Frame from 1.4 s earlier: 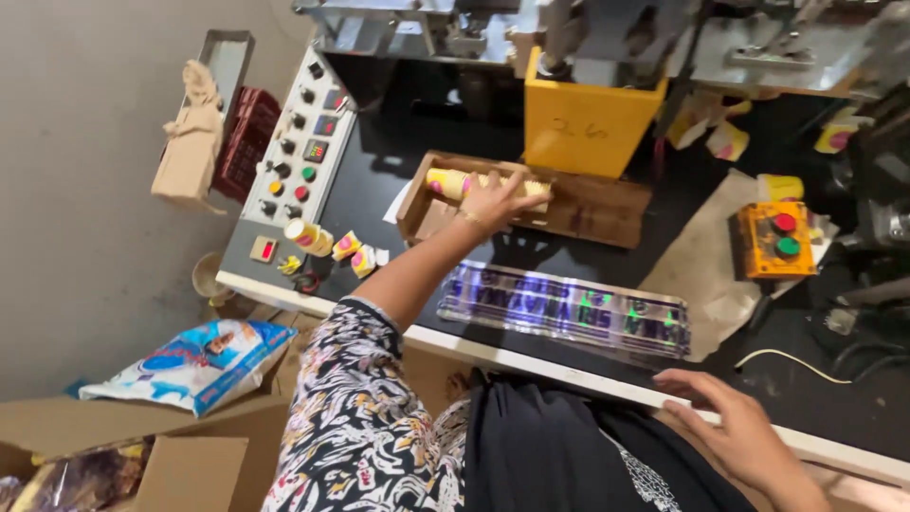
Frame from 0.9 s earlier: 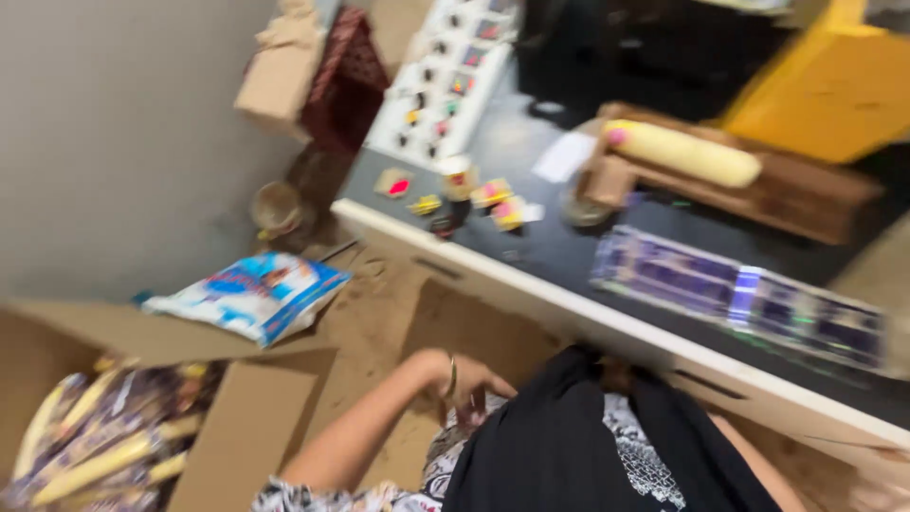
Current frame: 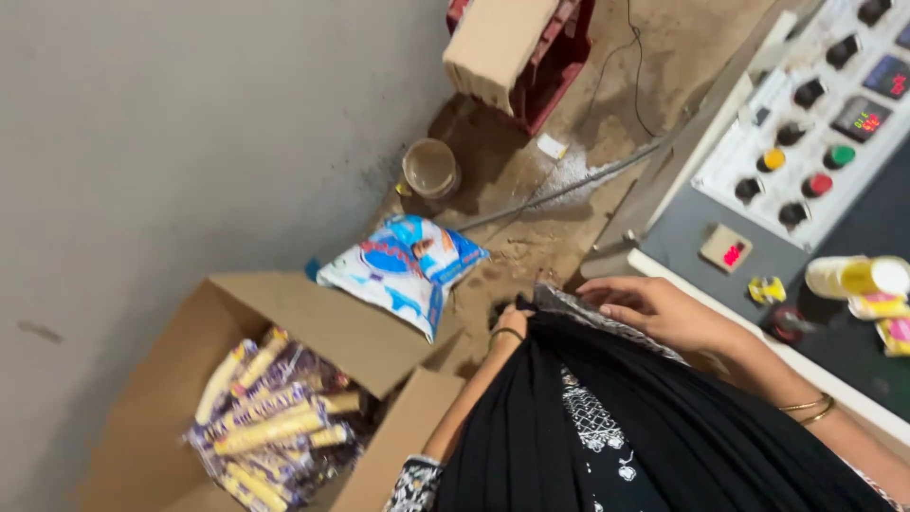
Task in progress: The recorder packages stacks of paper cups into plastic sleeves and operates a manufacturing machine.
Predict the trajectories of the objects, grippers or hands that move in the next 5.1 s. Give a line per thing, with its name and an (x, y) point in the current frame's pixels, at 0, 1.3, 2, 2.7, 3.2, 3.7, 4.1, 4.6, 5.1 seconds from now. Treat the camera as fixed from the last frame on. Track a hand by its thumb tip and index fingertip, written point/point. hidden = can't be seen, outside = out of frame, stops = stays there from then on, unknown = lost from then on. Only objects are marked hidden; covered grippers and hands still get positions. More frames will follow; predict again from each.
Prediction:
beige cloth: (498, 43) outside outside (482, 67) (496, 67) (485, 57) (540, 6) (531, 1) (531, 1)
stack of flat paper cup blanks: hidden hidden outside outside outside (573, 45) (573, 31) outside outside
left hand: (535, 314)/(527, 303) outside outside (519, 28)/(512, 5) (514, 19)/(512, 0) outside outside outside outside
right hand: (602, 311)/(582, 293) outside outside (521, 13)/outside outside (586, 42)/(540, 48) (590, 33)/(547, 27) outside outside

